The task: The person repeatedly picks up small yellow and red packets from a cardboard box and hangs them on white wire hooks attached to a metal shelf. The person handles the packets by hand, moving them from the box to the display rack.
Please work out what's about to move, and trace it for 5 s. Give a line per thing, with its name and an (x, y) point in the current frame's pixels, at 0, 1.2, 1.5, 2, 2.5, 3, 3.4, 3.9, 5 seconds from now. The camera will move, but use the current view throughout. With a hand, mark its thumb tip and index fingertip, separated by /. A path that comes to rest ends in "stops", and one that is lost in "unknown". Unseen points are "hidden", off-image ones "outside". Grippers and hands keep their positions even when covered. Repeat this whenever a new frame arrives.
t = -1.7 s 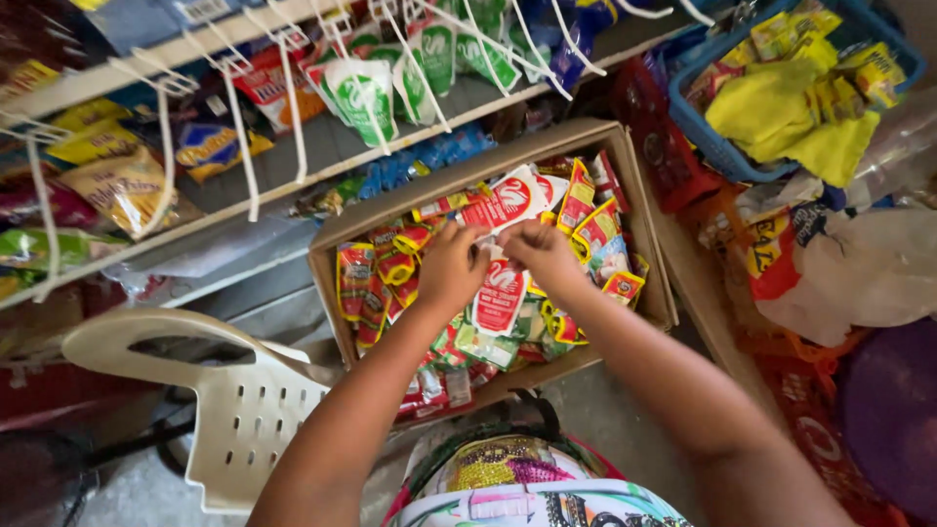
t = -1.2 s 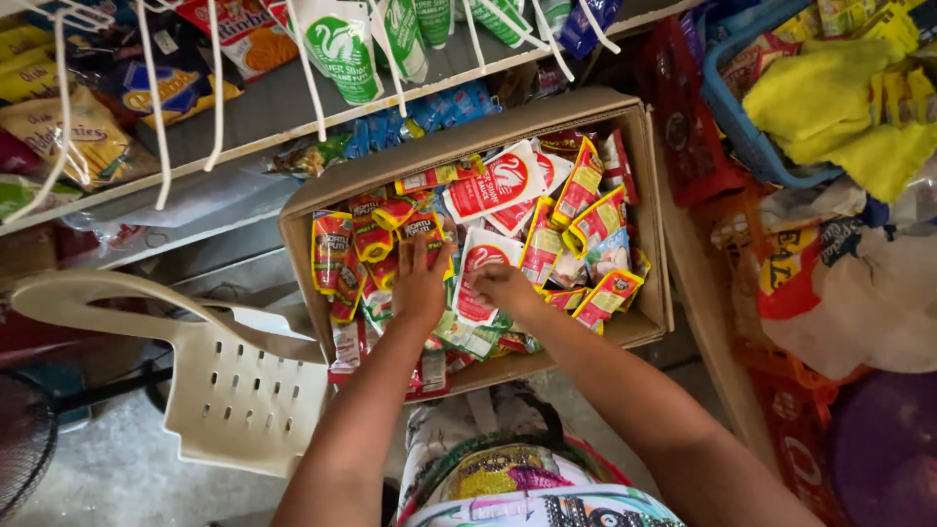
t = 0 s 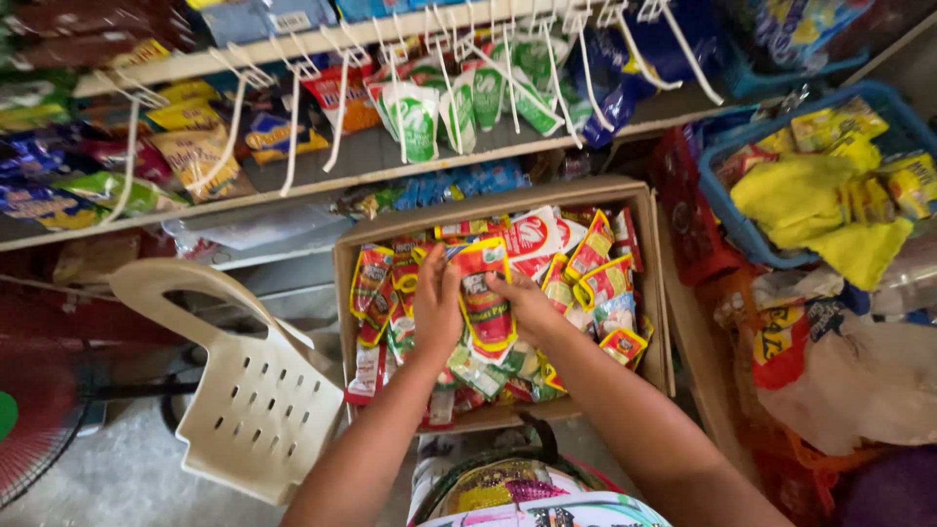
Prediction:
yellow and red Datu Puti packet: (485, 293) (89, 21) outside outside outside outside outside stops
left hand: (452, 267)/(439, 246) outside outside outside outside outside outside (431, 168)/(438, 149) (457, 243)/(456, 229)
right hand: (489, 277)/(477, 273) outside outside outside outside outside outside (445, 132)/(438, 123) (482, 263)/(484, 253)

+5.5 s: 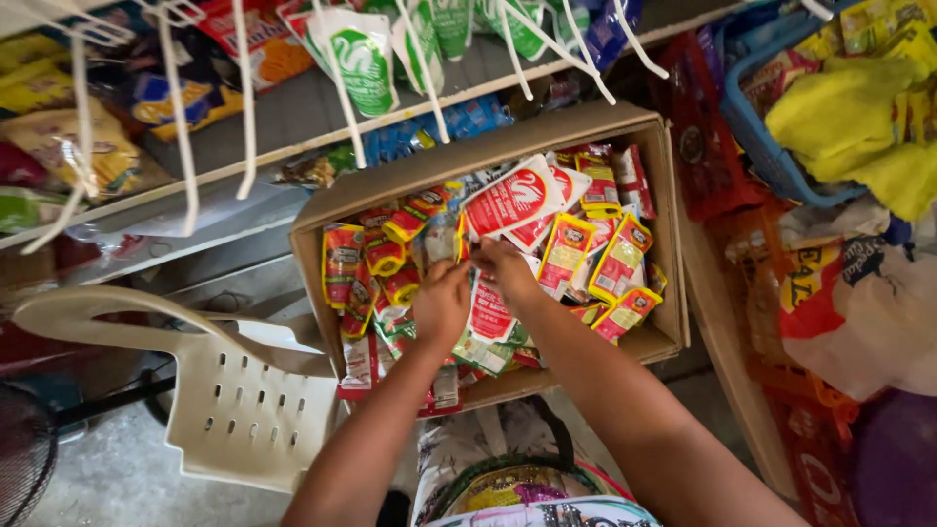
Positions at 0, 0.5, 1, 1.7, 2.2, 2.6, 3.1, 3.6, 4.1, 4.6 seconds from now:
yellow and red Datu Puti packet: (461, 246) (455, 300) (373, 428) hidden hidden hidden hidden hidden hidden hidden
left hand: (463, 283)/(468, 266) (440, 304)/(423, 271) (382, 291)/(370, 271) unknown
right hand: (485, 241)/(475, 244) (479, 239)/(477, 237) (418, 250)/(408, 243) unknown

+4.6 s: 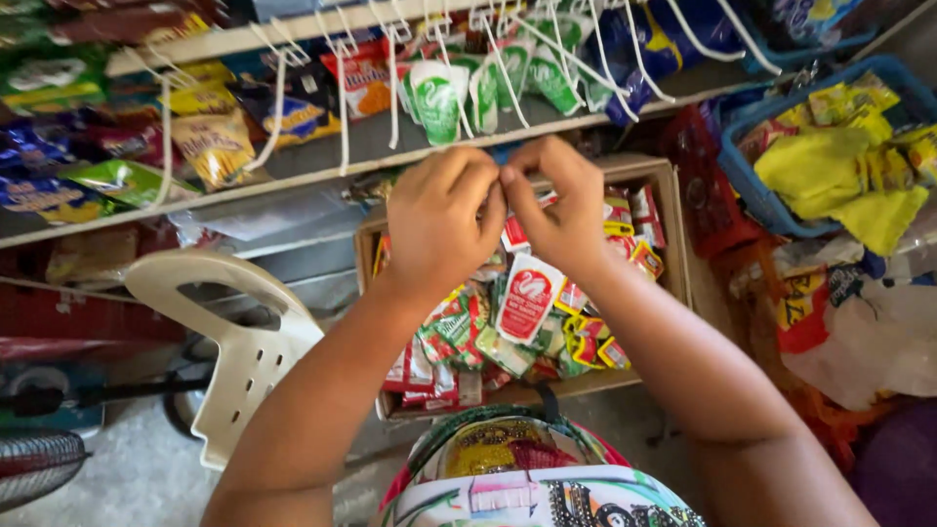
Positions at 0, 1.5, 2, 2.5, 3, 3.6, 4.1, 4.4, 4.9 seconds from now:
yellow and red Datu Puti packet: hidden (480, 293) (480, 286) (468, 257) (321, 28) outside outside outside outside
left hand: (499, 182)/(490, 180) (488, 327)/(484, 313) (476, 317)/(466, 310) (442, 237)/(395, 189) outside outside outside outside outside
right hand: (507, 169)/(515, 173) (487, 288)/(475, 292) (490, 272)/(481, 266) (475, 211)/(462, 217) outside outside outside outside outside

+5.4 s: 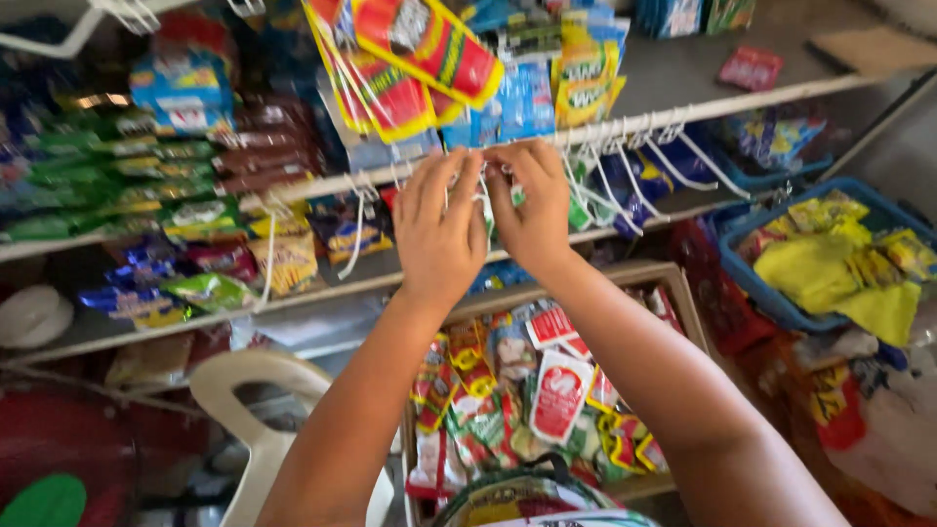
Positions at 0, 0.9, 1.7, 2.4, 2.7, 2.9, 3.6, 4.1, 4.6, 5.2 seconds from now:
yellow and red Datu Puti packet: hidden hidden (501, 384) (524, 383) (534, 362) (537, 352) (458, 226) (389, 63) (401, 53) outside
left hand: (473, 202)/(470, 154) (492, 402)/(467, 363) (501, 449)/(508, 427) (515, 404)/(495, 389) (522, 375)/(506, 364) (521, 359)/(505, 349) (426, 69)/(411, 64) outside outside outside
right hand: (496, 170)/(490, 156) (521, 401)/(517, 390) (520, 391)/(507, 402) (525, 380)/(516, 384) (530, 351)/(522, 349) (534, 326)/(523, 327) (449, 93)/(437, 102) outside outside (401, 59)/outside

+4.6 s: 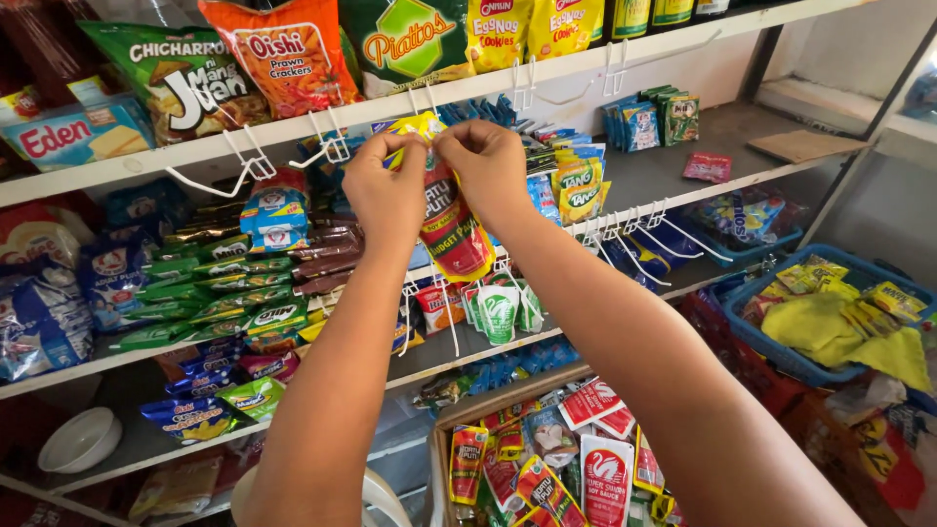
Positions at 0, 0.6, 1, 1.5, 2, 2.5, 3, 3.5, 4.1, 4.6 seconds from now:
yellow and red Datu Puti packet: (447, 206) (425, 174) (428, 172) (440, 172) stops
yellow and red Datu Puti packet: (550, 493) (550, 493) (550, 493) (550, 493) (550, 493) (550, 493) (554, 512) (560, 467) (548, 387) (479, 253)
left hand: (415, 139)/(410, 147) (415, 129)/(402, 137) (411, 130)/(389, 132) (422, 225)/(402, 204) (532, 379)/(535, 367) outside/(526, 521) (526, 526)/(518, 526) (542, 476)/(538, 469) (520, 362)/(514, 355) (448, 179)/(437, 174)
right hand: (442, 140)/(439, 145) (426, 203)/(434, 155) (424, 198)/(432, 149) (455, 270)/(453, 224) (542, 380)/(536, 377) (567, 508)/(561, 504) outside/(548, 507) (559, 481)/(551, 481) (527, 354)/(517, 359) (468, 181)/(463, 183)

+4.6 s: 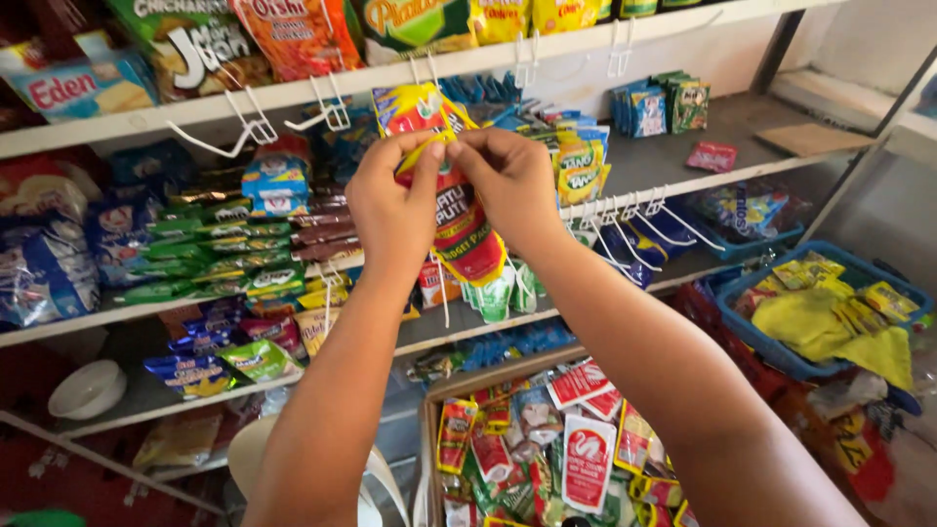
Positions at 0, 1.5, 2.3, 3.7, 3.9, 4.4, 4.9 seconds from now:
yellow and red Datu Puti packet: (458, 214) (427, 131) (414, 141) hidden hidden hidden hidden
yellow and red Datu Puti packet: (501, 470) (501, 470) (501, 470) (501, 470) (514, 489) (530, 421) (539, 388)
left hand: (434, 144)/(425, 139) (444, 161)/(427, 112) (453, 194)/(429, 149) outside outside (511, 465)/(508, 464) (518, 431)/(509, 419)
right hand: (454, 148)/(450, 149) (457, 147)/(433, 105) (467, 187)/(450, 159) (528, 493)/(522, 493) (525, 504)/(516, 500) (530, 491)/(532, 477) (528, 407)/(525, 406)

